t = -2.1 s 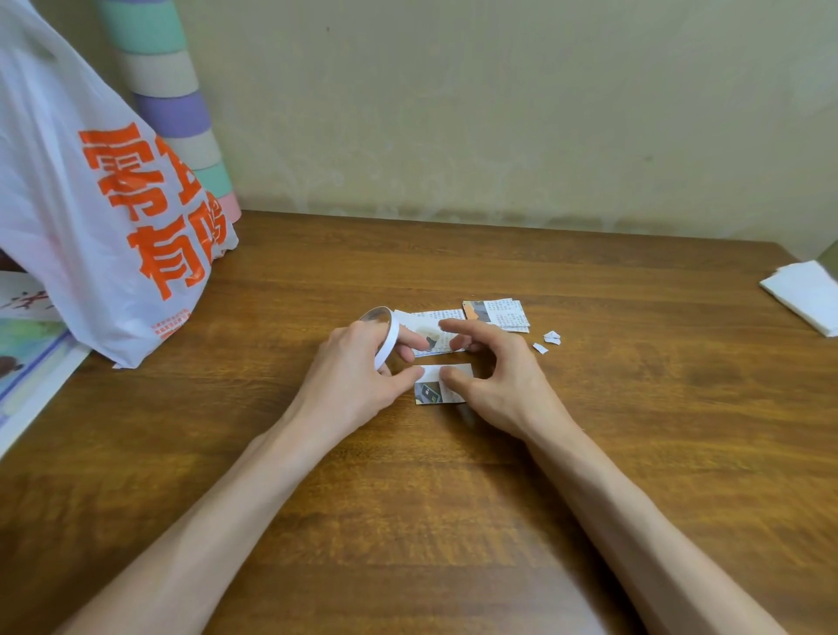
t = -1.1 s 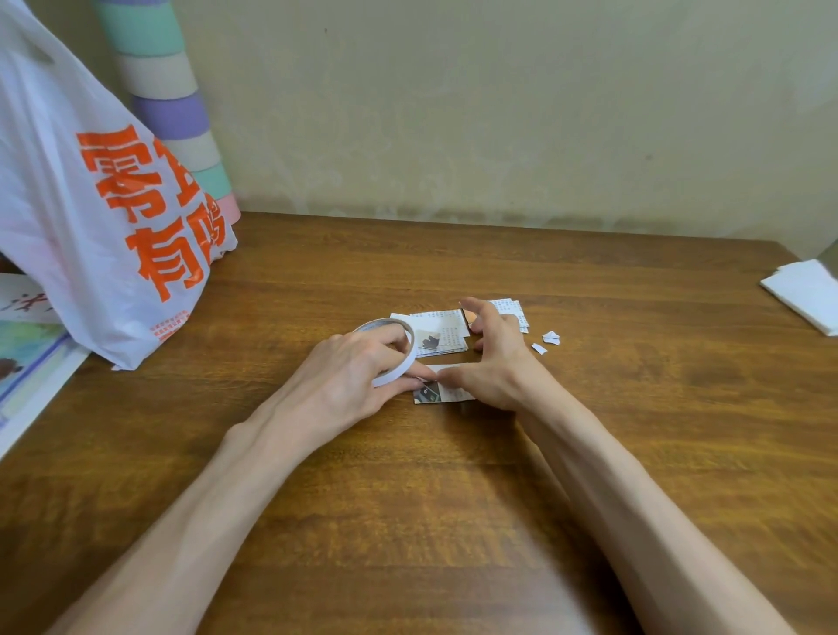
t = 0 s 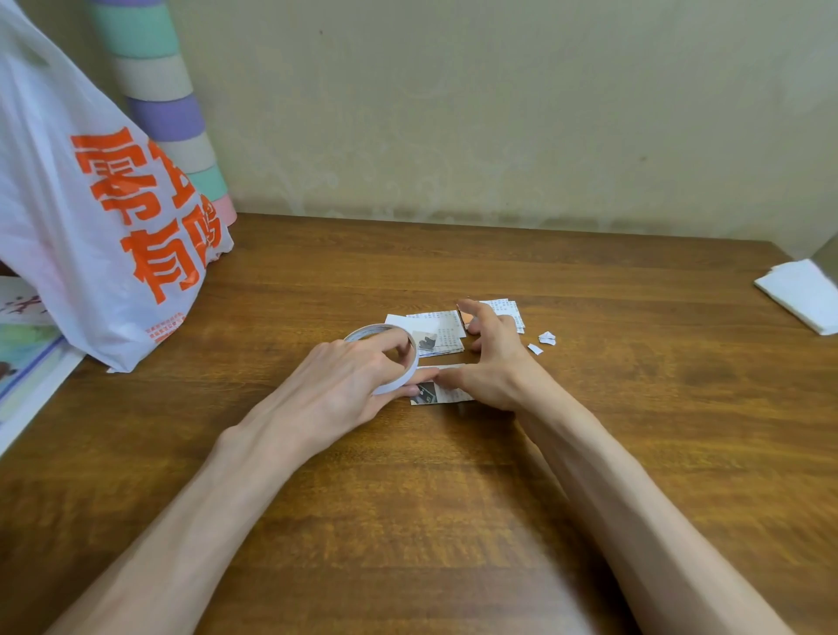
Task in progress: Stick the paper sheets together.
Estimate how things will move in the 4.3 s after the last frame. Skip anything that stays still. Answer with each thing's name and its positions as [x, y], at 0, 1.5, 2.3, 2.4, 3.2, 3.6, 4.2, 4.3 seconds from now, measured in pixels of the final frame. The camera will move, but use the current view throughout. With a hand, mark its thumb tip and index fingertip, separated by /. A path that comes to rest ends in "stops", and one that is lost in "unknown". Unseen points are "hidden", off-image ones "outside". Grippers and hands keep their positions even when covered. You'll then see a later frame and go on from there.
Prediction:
white tape roll: [384, 357] [380, 352] [374, 329] stops
left hand: [425, 387]/[393, 391] [435, 392]/[432, 377] [436, 368]/[428, 349] [434, 361]/[427, 346] [426, 344]/[420, 343] [421, 350]/[420, 352] [406, 349]/[410, 348] [411, 354]/[413, 353]
right hand: [432, 375]/[459, 301] [449, 375]/[461, 304] [426, 354]/[464, 288] [428, 352]/[466, 284] [433, 345]/[473, 280] [433, 345]/[471, 281] [446, 369]/[468, 299] [446, 375]/[464, 302]

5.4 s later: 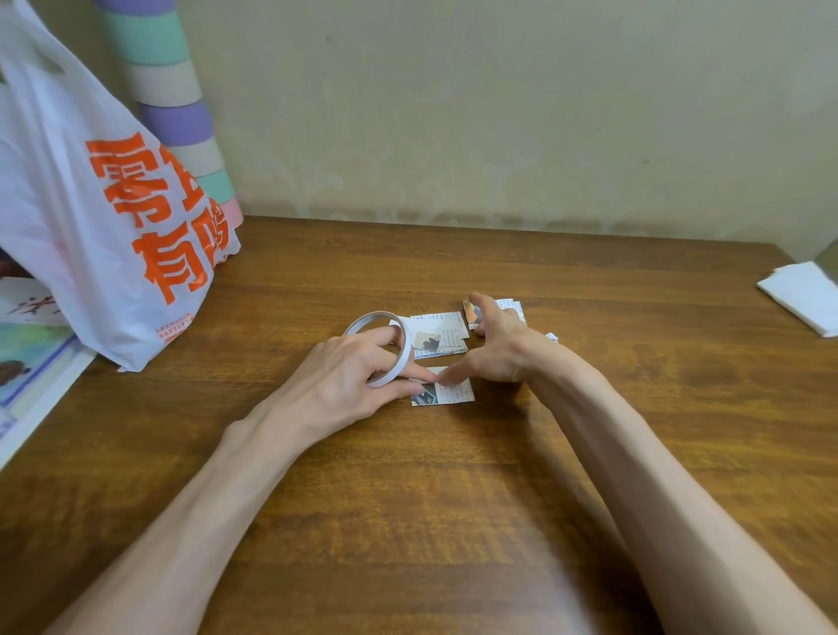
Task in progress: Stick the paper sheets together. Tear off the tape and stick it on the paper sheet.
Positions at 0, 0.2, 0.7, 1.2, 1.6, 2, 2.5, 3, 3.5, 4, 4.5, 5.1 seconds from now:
white tape roll: [378, 347] [380, 350] [378, 349] [367, 337] [356, 316] [361, 314] [326, 293] [322, 296] [314, 293] [318, 296] [328, 299] [325, 303]
left hand: [430, 383]/[444, 371] [428, 391]/[443, 378] [424, 391]/[443, 375] [421, 389]/[419, 364] [408, 331]/[410, 318] [419, 329]/[417, 311] [406, 304]/[383, 296] [389, 304]/[380, 296] [379, 309]/[368, 316] [378, 305]/[376, 303] [392, 298]/[388, 293] [386, 299]/[384, 291]
right hand: [435, 381]/[471, 292] [433, 381]/[471, 291] [447, 379]/[470, 296] [459, 378]/[464, 300] [472, 348]/[452, 330] [449, 354]/[423, 319] [436, 358]/[405, 308] [429, 378]/[393, 305] [417, 399]/[382, 316] [430, 341]/[409, 304] [427, 351]/[401, 288] [421, 361]/[390, 289]

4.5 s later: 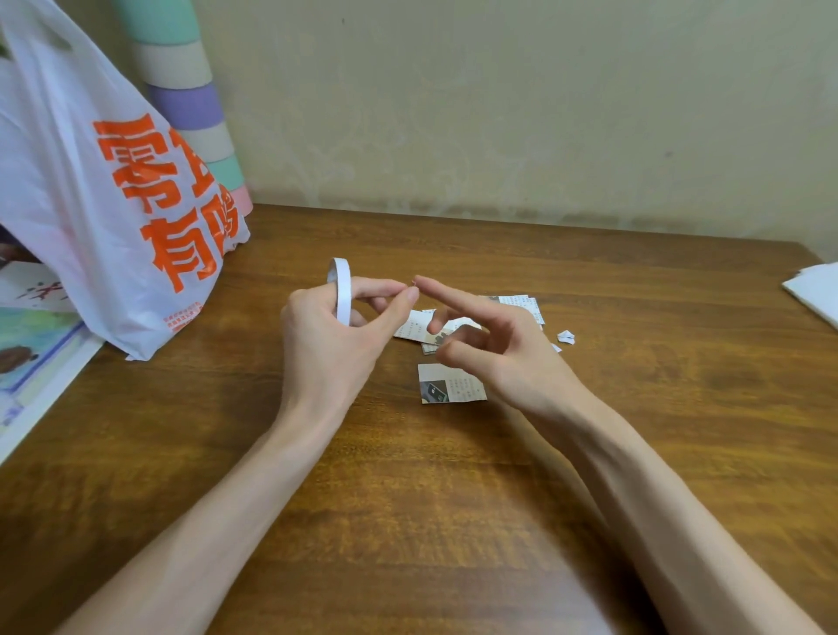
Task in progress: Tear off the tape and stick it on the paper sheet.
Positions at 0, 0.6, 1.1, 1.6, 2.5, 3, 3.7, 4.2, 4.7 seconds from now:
white tape roll: [340, 291] [338, 295] [333, 295] [343, 296] [340, 299] [360, 305] [374, 305] [377, 311] [382, 316]
left hand: [407, 291]/[402, 285] [400, 292]/[398, 283] [393, 297]/[393, 297] [405, 290]/[402, 290] [401, 300]/[403, 297] [423, 319]/[421, 319] [434, 328]/[433, 329] [439, 333]/[438, 336] [440, 320]/[443, 323]
right hand: [442, 347]/[417, 280] [435, 357]/[405, 282] [428, 354]/[401, 294] [470, 310]/[446, 288] [433, 345]/[406, 293] [462, 310]/[432, 325] [477, 294]/[455, 334] [506, 286]/[490, 317] [474, 315]/[449, 320]

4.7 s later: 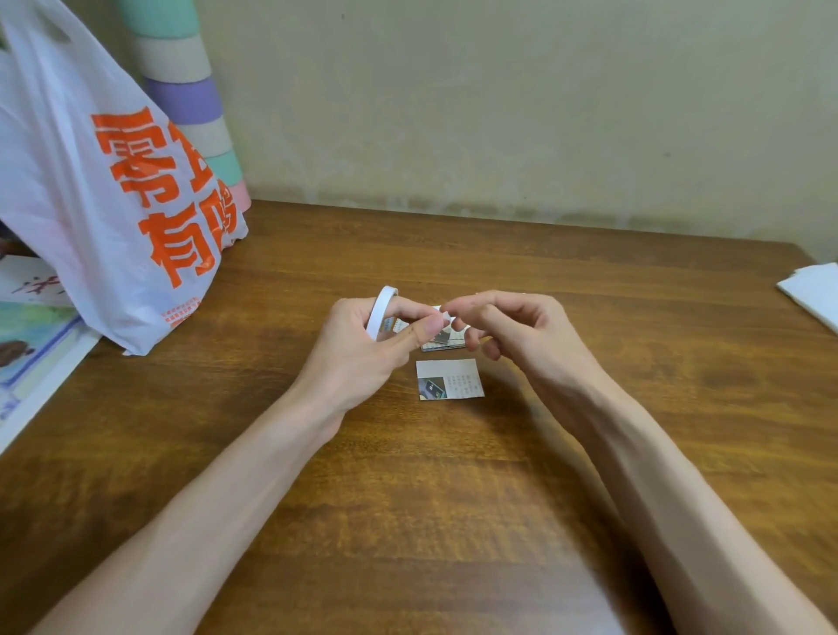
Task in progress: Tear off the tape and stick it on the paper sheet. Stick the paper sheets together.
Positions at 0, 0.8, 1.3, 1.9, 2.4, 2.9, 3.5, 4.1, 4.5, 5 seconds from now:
white tape roll: [381, 312] [383, 316] [366, 312] [389, 326] [388, 330] [385, 330] [387, 333] [393, 337] [395, 346] [393, 351]
left hand: [438, 316]/[441, 319] [442, 321]/[445, 326] [415, 304]/[427, 306] [432, 377]/[430, 353] [447, 390]/[433, 364] [444, 388]/[434, 357] [442, 387]/[427, 358] [444, 385]/[451, 352] [445, 387]/[428, 384] [438, 384]/[405, 385]
right hand: [472, 312]/[448, 317] [459, 317]/[453, 325] [466, 317]/[456, 324] [500, 352]/[457, 366] [494, 352]/[446, 367] [479, 360]/[438, 374] [489, 356]/[448, 364] [486, 357]/[450, 376] [489, 361]/[452, 373] [475, 360]/[430, 369]

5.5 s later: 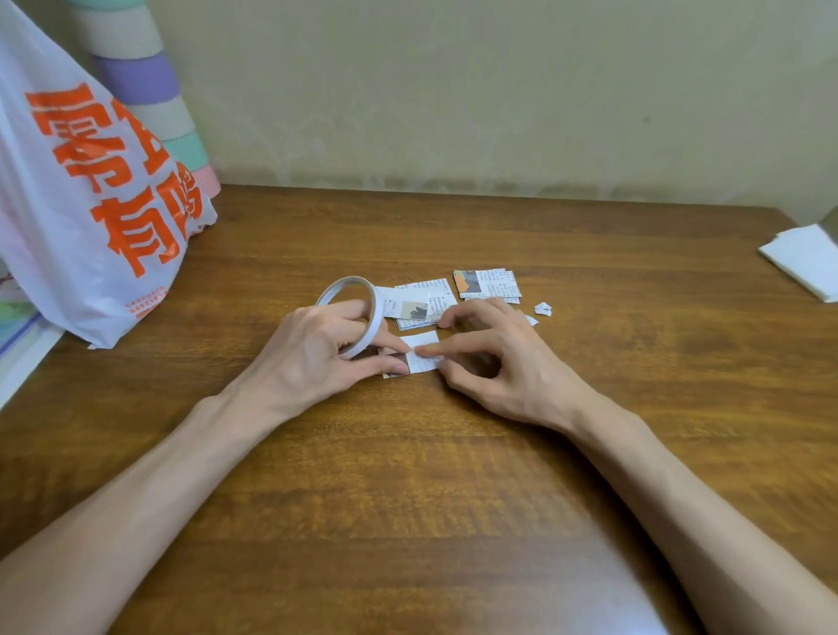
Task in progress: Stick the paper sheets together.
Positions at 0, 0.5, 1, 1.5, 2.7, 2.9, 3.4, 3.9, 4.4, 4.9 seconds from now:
right hand: [443, 362]/[421, 352] [438, 364]/[419, 348] [438, 365]/[419, 349] [438, 360]/[422, 350] [449, 352]/[430, 347] [447, 355]/[429, 343] [445, 361]/[425, 338] [446, 357]/[424, 338] [457, 343]/[432, 314] [435, 361]/[432, 348]

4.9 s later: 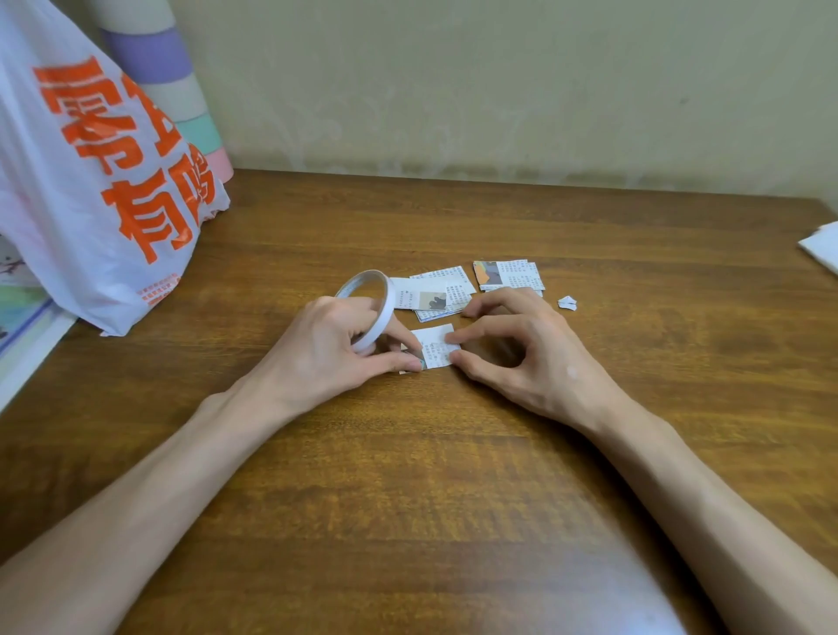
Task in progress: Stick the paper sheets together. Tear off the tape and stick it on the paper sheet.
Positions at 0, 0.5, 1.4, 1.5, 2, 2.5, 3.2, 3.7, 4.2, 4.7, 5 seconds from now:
white tape roll: [368, 309] [361, 272] [388, 295] [386, 296] [387, 319] [399, 313] [393, 350] [320, 282] [323, 283] [329, 284] [330, 285]
small piece of tape: hidden hidden hidden hidden hidden hidden [420, 299] [400, 263] [399, 253] stops
left hand: [422, 366]/[419, 345] [391, 321]/[419, 350] [413, 316]/[395, 353] [408, 315]/[397, 346] [409, 324]/[393, 364] [388, 279]/[402, 331] [428, 330]/[453, 392] [400, 286]/[400, 280] [389, 275]/[403, 282] [386, 283]/[403, 291] [387, 281]/[405, 289]
right hand: [455, 355]/[451, 342] [464, 304]/[470, 307] [437, 323]/[436, 310] [434, 321]/[435, 311] [422, 326]/[425, 320] [456, 290]/[455, 296] [437, 310]/[433, 308] [482, 272]/[412, 274] [462, 285]/[402, 270] stops

